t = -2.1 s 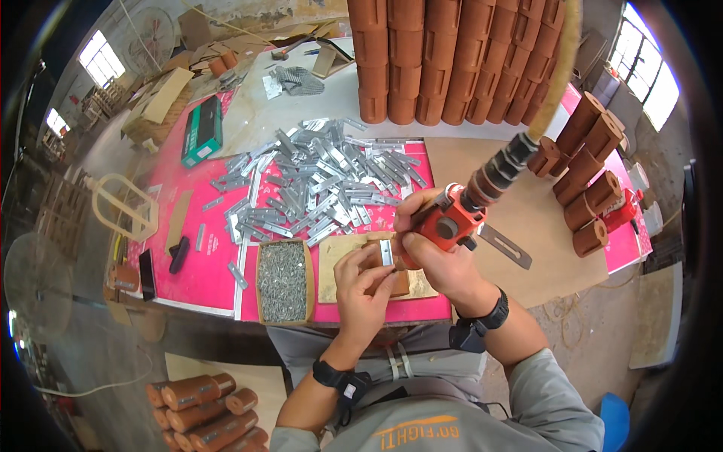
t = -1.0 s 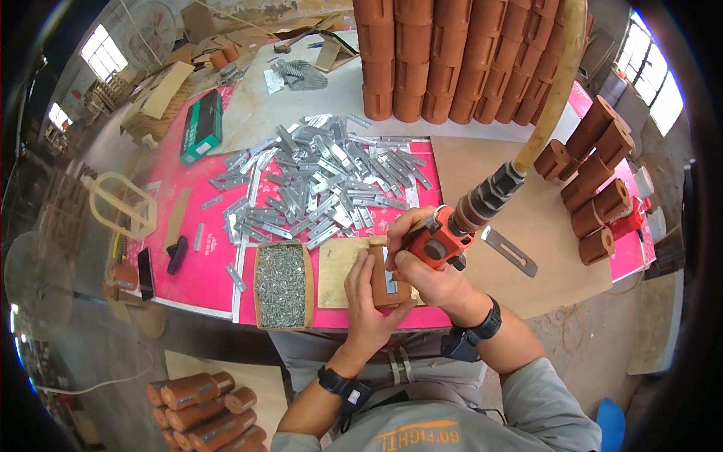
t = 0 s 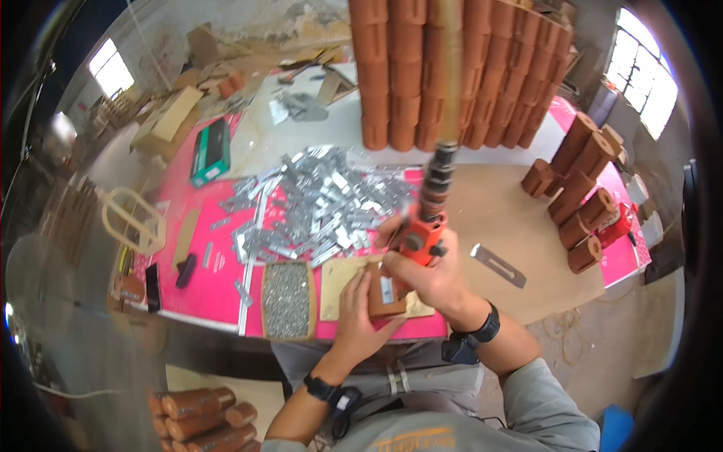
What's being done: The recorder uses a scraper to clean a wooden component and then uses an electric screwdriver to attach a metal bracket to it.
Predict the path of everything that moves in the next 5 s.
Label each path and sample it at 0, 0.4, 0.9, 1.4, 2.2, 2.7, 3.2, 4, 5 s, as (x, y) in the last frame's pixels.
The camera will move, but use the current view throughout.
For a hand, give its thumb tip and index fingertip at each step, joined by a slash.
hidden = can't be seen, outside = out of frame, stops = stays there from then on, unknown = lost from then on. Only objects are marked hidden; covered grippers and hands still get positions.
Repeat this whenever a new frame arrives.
orange pneumatic screwdriver with hose: (421, 235) (413, 268) (406, 294) (408, 301) (445, 248) (432, 249) (431, 254) (466, 247) (457, 256)
left hand: (402, 318)/(368, 272) (394, 326)/(348, 271) (433, 327)/(413, 256) (443, 317)/(433, 279) (331, 272)/(326, 273) (327, 271)/(324, 272) (331, 294)/(340, 300) (383, 319)/(380, 313) (392, 320)/(386, 314)
right hand: (386, 256)/(386, 230) (383, 289)/(378, 264) (383, 326)/(376, 286) (379, 327)/(385, 280) (417, 256)/(419, 240) (409, 258)/(410, 241) (410, 264)/(409, 248) (423, 265)/(421, 236) (411, 278)/(409, 252)

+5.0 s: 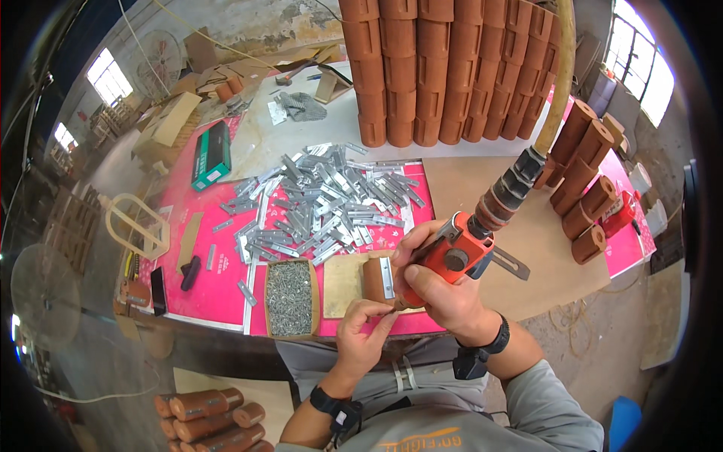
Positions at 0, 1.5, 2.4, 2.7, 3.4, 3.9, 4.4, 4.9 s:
orange pneumatic screwdriver with hose: (454, 249) (425, 219) (421, 228) (419, 232) (427, 230) (431, 215) (443, 249) (433, 249)
flat silver metal bracket: (386, 278) (387, 278) (387, 284) (388, 284) (391, 284) (388, 282) (379, 282) (373, 283)
left hand: (394, 315)/(388, 310) (388, 278)/(378, 261) (404, 296)/(366, 257) (406, 305)/(368, 256) (411, 306)/(368, 255) (408, 302)/(369, 255) (393, 300)/(363, 256) (377, 297)/(357, 260)
right hand: (408, 272)/(405, 246) (388, 231)/(386, 211) (383, 242)/(383, 220) (383, 244)/(382, 221) (386, 244)/(391, 234) (393, 233)/(391, 213) (424, 259)/(422, 244) (418, 261)/(418, 244)

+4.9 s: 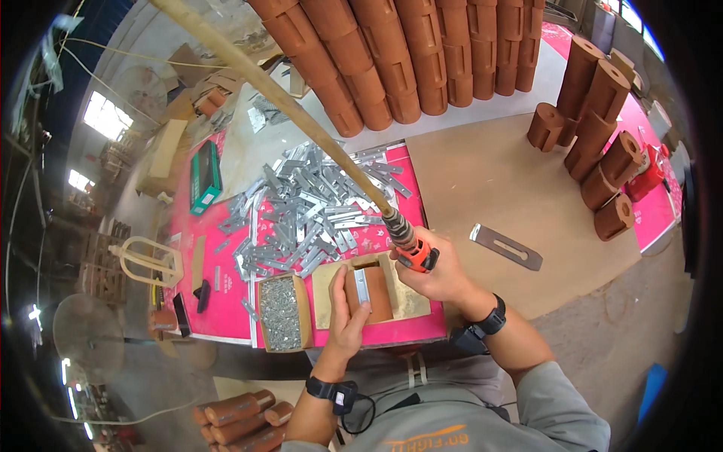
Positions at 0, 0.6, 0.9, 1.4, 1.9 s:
orange pneumatic screwdriver with hose: (415, 252) (414, 256) (420, 255) (423, 252) (445, 242)
left hand: (365, 305)/(342, 268) (358, 317)/(339, 270) (368, 317)/(341, 267) (374, 325)/(364, 262) outside
right hand: (399, 267)/(396, 249) (400, 273)/(397, 251) (405, 271)/(399, 251) (408, 266)/(402, 251) (421, 257)/(418, 242)

